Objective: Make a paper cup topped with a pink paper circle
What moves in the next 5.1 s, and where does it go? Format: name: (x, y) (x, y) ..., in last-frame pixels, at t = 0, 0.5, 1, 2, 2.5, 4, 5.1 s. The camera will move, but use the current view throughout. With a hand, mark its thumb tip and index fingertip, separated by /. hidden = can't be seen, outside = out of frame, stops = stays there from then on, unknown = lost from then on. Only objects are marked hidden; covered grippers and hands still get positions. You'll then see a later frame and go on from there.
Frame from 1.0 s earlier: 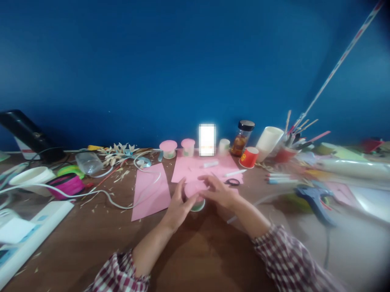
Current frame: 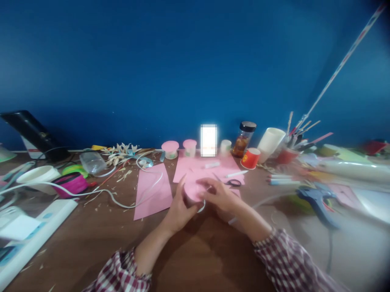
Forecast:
white paper cup with green print: (199, 206) (199, 206) (199, 206) (195, 199) (207, 200) (213, 206) (226, 204)
pink paper circle: (194, 191) (195, 191) (195, 191) (183, 189) (193, 191) (197, 198) (197, 198)
blue hot glue gun: (317, 200) (317, 200) (317, 200) (317, 200) (317, 200) (331, 195) (276, 207)
left hand: (201, 202)/(186, 175) (199, 198)/(194, 180) (200, 199)/(195, 181) (184, 188)/(189, 181) (186, 195)/(194, 185) (216, 215)/(206, 193) (228, 212)/(221, 194)
right hand: (198, 195)/(196, 183) (201, 189)/(198, 179) (201, 191)/(199, 185) (200, 209)/(199, 180) (210, 207)/(209, 186) (329, 208)/(335, 201) (284, 220)/(276, 228)

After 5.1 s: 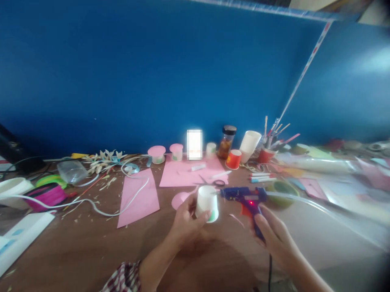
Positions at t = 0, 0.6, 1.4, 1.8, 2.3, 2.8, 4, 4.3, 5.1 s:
right hand: (254, 212)/(251, 220) (251, 215)/(250, 226) (256, 219)/(254, 226) (257, 218)/(254, 227) (257, 217)/(255, 227) (257, 219)/(256, 228) (254, 219)/(253, 227) stops

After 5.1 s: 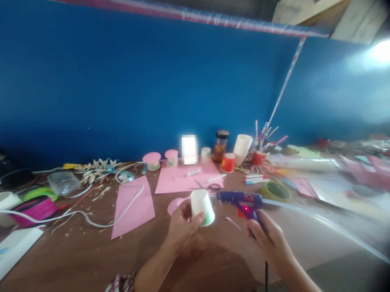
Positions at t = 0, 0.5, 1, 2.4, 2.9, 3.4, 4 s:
white paper cup with green print: (202, 208) (203, 207) (190, 201) (159, 191) (171, 197) (186, 212) (186, 214)
pink paper circle: (175, 207) (175, 207) hidden (178, 211) (188, 200) (194, 194) (188, 199)
blue hot glue gun: (243, 203) (240, 204) (282, 181) (277, 190) stops
left hand: (205, 213)/(199, 201) (205, 214)/(200, 201) (192, 206)/(188, 197) (162, 194)/(158, 188) (174, 199)/(168, 189) (188, 216)/(177, 189) (184, 217)/(178, 188)
right hand: (248, 219)/(247, 227) (247, 219)/(247, 228) (289, 193)/(287, 180) (177, 216)/(179, 201) (188, 199)/(188, 190) (203, 179)/(193, 184) (194, 188)/(187, 190)

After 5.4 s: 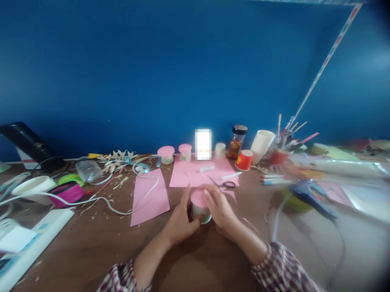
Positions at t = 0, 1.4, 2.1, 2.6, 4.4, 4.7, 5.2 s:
white paper cup with green print: (201, 213) (200, 219) (201, 218) (199, 218) (195, 211) (155, 188) (176, 166)
pink paper circle: (200, 198) (201, 203) (202, 203) (201, 203) (193, 198) (149, 177) (173, 157)
left hand: (199, 216)/(188, 183) (194, 199)/(190, 186) (195, 199)/(190, 186) (206, 225)/(190, 184) (197, 214)/(185, 188) (159, 192)/(148, 177) (178, 170)/(170, 162)
right hand: (205, 190)/(199, 189) (202, 226)/(201, 188) (204, 208)/(202, 193) (202, 209)/(202, 193) (218, 183)/(213, 182) (209, 192)/(208, 187) (207, 196)/(204, 189)

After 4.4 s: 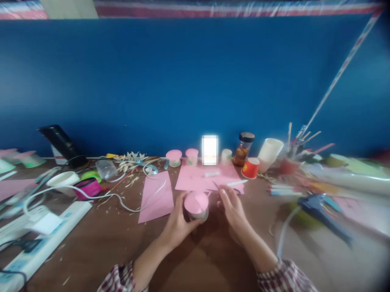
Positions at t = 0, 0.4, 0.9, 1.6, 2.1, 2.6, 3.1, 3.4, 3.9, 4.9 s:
white paper cup with green print: (197, 215) (162, 190) (182, 170) (184, 169) stops
pink paper circle: (196, 202) (157, 179) (180, 161) (182, 162) stops
white glue stick: (212, 174) (212, 174) (212, 174) (212, 174) (212, 174) (212, 174) (212, 174) (212, 174) (212, 174) (223, 172)
left hand: (199, 219)/(190, 192) (165, 194)/(156, 178) (184, 174)/(177, 166) (183, 172)/(179, 167) (183, 171)/(180, 168) (194, 176)/(196, 176) (207, 177)/(210, 172) (207, 177)/(211, 173) (207, 176)/(210, 174) (221, 172)/(223, 173)
right hand: (221, 190)/(217, 188) (212, 198)/(211, 192) (210, 201)/(208, 195) (208, 204)/(206, 197) (209, 204)/(205, 196) (213, 201)/(208, 203) (219, 199)/(213, 208) (219, 199)/(214, 210) (218, 199)/(212, 208) (221, 198)/(214, 206)

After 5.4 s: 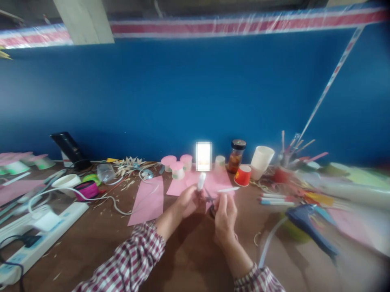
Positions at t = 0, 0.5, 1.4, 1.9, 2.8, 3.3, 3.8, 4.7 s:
white glue stick: (201, 182) (190, 193) (183, 196) (193, 206) (195, 207) stops
left hand: (200, 187)/(202, 189) (186, 197)/(188, 196) (190, 198)/(192, 197) (197, 210)/(202, 207) (198, 212)/(200, 212) (196, 213)/(196, 216) (197, 213)/(200, 211) (196, 213)/(200, 211)
right hand: (223, 194)/(216, 200) (233, 187)/(227, 187) (214, 178)/(216, 175) (198, 198)/(198, 192) (200, 201)/(199, 195) (200, 201)/(200, 197) (201, 201)/(201, 198) (197, 204)/(197, 201)

